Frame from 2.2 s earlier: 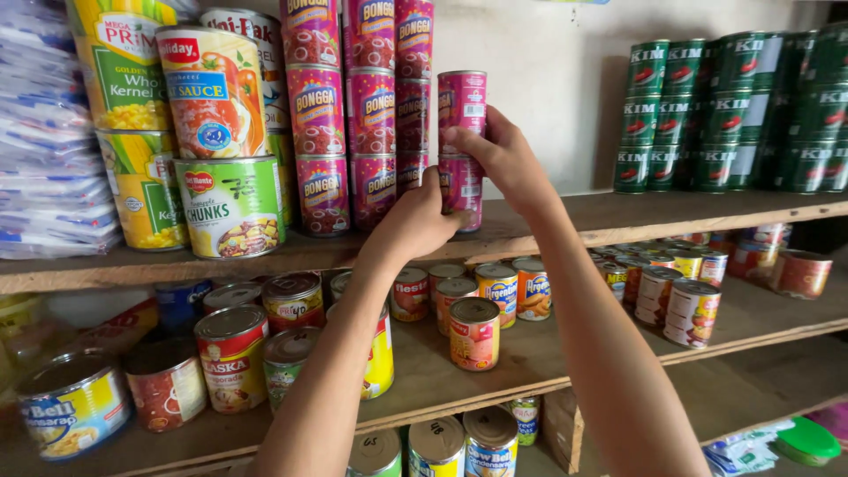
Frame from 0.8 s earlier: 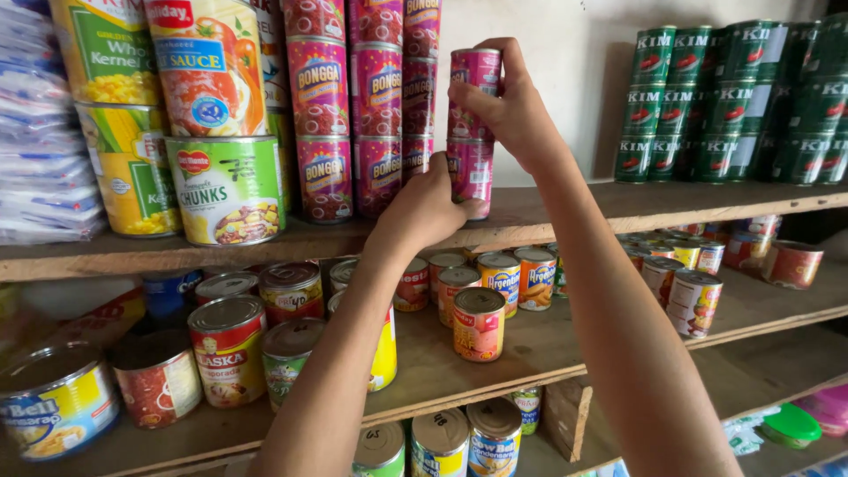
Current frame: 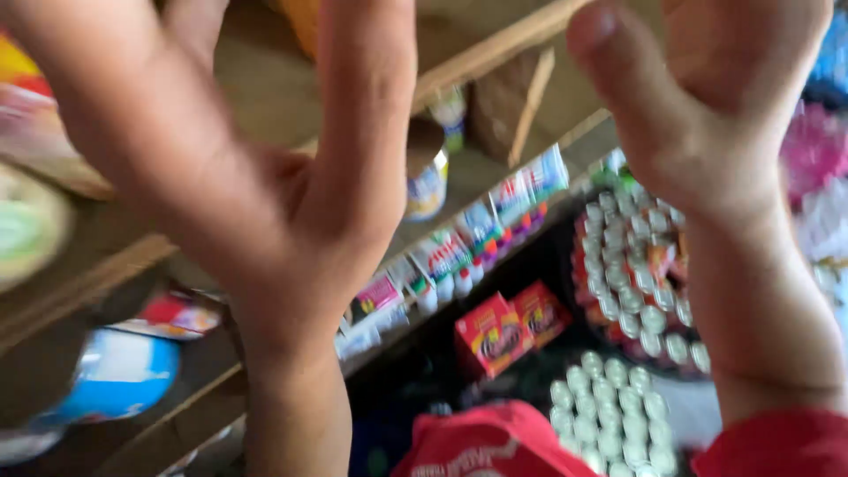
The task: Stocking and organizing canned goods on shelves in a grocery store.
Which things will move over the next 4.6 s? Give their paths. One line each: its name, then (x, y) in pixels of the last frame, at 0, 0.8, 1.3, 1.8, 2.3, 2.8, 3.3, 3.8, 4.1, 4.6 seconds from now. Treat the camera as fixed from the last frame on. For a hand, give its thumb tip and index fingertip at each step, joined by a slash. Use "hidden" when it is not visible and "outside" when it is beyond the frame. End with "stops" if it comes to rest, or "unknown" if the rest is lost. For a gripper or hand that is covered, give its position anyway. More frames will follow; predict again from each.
pink Bongga can: hidden (807, 329) (807, 329) (807, 329) (807, 329) (807, 329) (814, 330) outside outside (802, 390)
left hand: (388, 103)/(319, 63) (541, 414)/(539, 390) outside outside outside (836, 411)/(831, 402) (808, 399)/(802, 394) (816, 394)/(807, 387) outside/(827, 359) (832, 409)/(784, 377)
right hand: (623, 26)/(631, 15) (594, 412)/(579, 413) outside outside outside (830, 361)/(840, 350) (806, 329)/(836, 326) (847, 330)/outside outside (835, 398)/(807, 369)

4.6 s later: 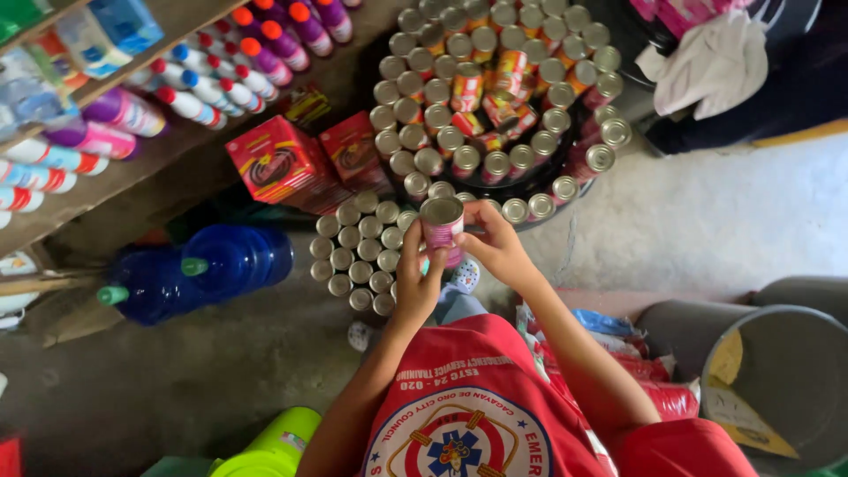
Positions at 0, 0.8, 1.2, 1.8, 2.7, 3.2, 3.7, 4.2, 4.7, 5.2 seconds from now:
pink Bongga can: (443, 231) (233, 370) (251, 350) (139, 342) outside hidden hidden hidden hidden hidden
left hand: (445, 250)/(426, 215) (238, 394)/(224, 359) (232, 372)/(243, 341) (163, 364)/(133, 340) outside unknown
right hand: (455, 239)/(455, 210) (225, 375)/(224, 335) (241, 351)/(239, 332) (109, 353)/(118, 322) outside unknown

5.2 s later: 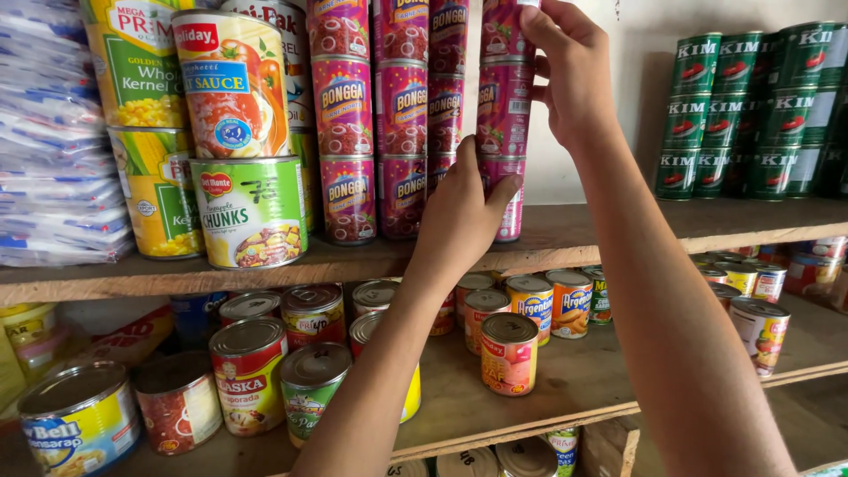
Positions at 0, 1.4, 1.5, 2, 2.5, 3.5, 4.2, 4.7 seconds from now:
pink Bongga can: (504, 200) (505, 199) (505, 195) (493, 199) (475, 198) (454, 197) stops
pink Bongga can: (504, 110) (504, 110) (504, 110) (496, 107) (477, 108) (456, 108) stops
pink Bongga can: (510, 23) (510, 23) (510, 23) (505, 35) (484, 33) (460, 47) (455, 51) (455, 51)
left hand: (516, 179)/(472, 140) (522, 186)/(480, 191) (521, 199)/(481, 205) (474, 281)/(446, 258) (411, 269)/(413, 254) (413, 275)/(416, 253) (410, 283)/(415, 254) (415, 288)/(414, 253)
right hand: (529, 11)/(520, 7) (534, 68)/(517, 74) (524, 106)/(520, 119) (487, 192)/(509, 178) (478, 196)/(468, 188) (454, 206)/(444, 188) (457, 90)/(503, 41) (442, 75)/(457, 50)

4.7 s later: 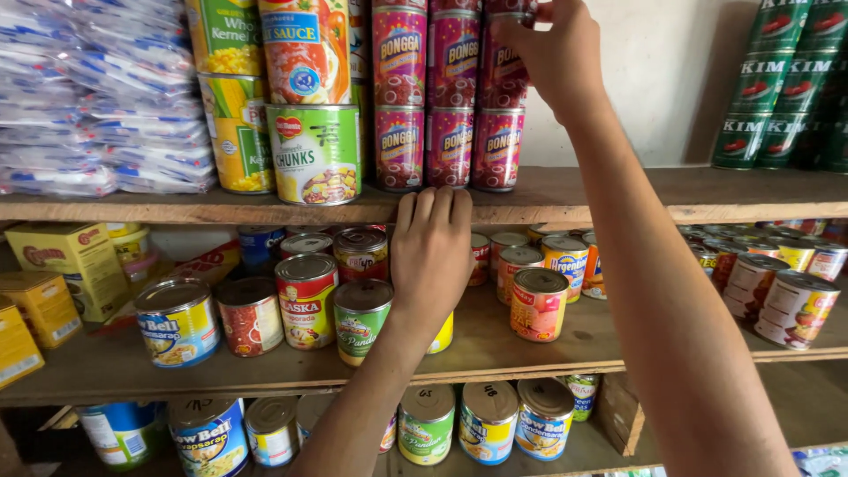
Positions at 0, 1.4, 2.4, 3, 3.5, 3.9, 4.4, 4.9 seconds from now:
left hand: (458, 233)/(459, 200) (455, 232)/(458, 201) (457, 225)/(462, 206) (458, 226)/(460, 208) (490, 362)/(481, 315) outside outside unknown
right hand: (498, 26)/(516, 0) (489, 121)/(513, 117) (493, 169)/(518, 163) (494, 172)/(517, 165) (534, 352)/(551, 302) outside outside unknown

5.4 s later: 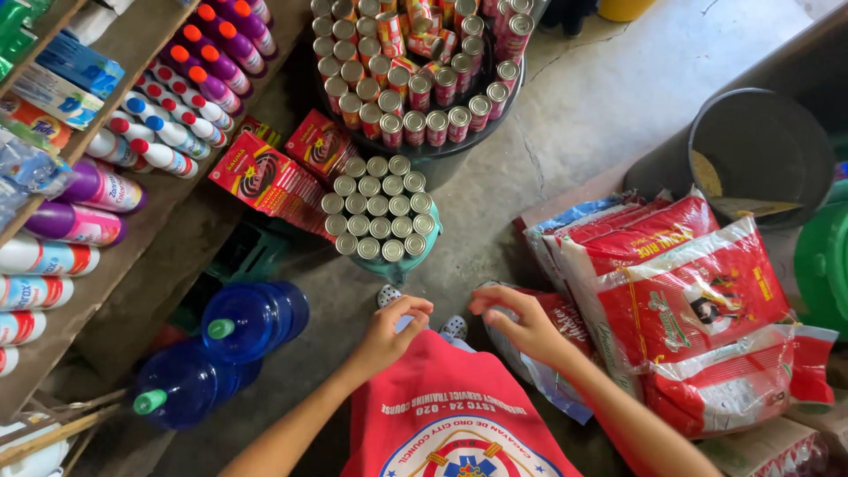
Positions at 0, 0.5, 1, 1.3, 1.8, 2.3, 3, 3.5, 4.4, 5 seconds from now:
pink Bongga can: (517, 34) (517, 34) (517, 34) (517, 34) (523, 36) (526, 28) outside (512, 1) (504, 53) (503, 59)
left hand: (424, 314)/(429, 306) (390, 258)/(399, 256) (390, 217)/(397, 216) (450, 130)/(454, 128) (492, 102)/(491, 102) (487, 102)/(486, 102) (486, 103)/(485, 102) (487, 98)/(485, 98) (519, 72)/(482, 49) (529, 66)/(497, 53)
right hand: (486, 316)/(476, 296) (432, 276)/(428, 265) (442, 213)/(435, 203) (507, 93)/(504, 88) (510, 46)/(535, 25) (518, 38)/(535, 17) (508, 7)/outside (503, 2)/outside (516, 47)/(491, 25) (507, 21)/outside

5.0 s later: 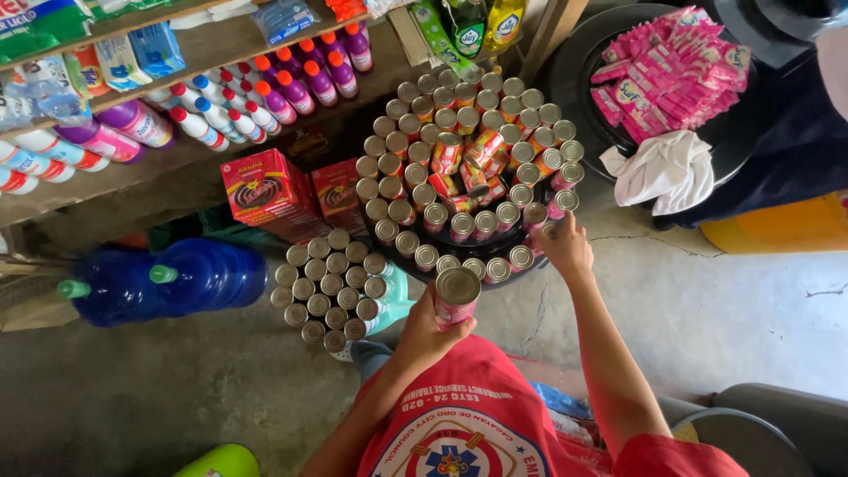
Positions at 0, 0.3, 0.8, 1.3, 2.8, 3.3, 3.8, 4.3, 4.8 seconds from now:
pink Bongga can: (456, 297) (449, 297) (460, 298) (390, 307) (69, 361) outside outside outside outside
left hand: (472, 322)/(458, 285) (467, 321)/(453, 288) (475, 324)/(462, 291) (415, 329)/(394, 293) (138, 380)/(95, 350) outside/(28, 295) outside outside outside
right hand: (535, 229)/(566, 204) (535, 227)/(554, 221) (527, 234)/(557, 214) (422, 278)/(409, 261) (96, 349)/(101, 327) outside/(14, 263) outside outside outside

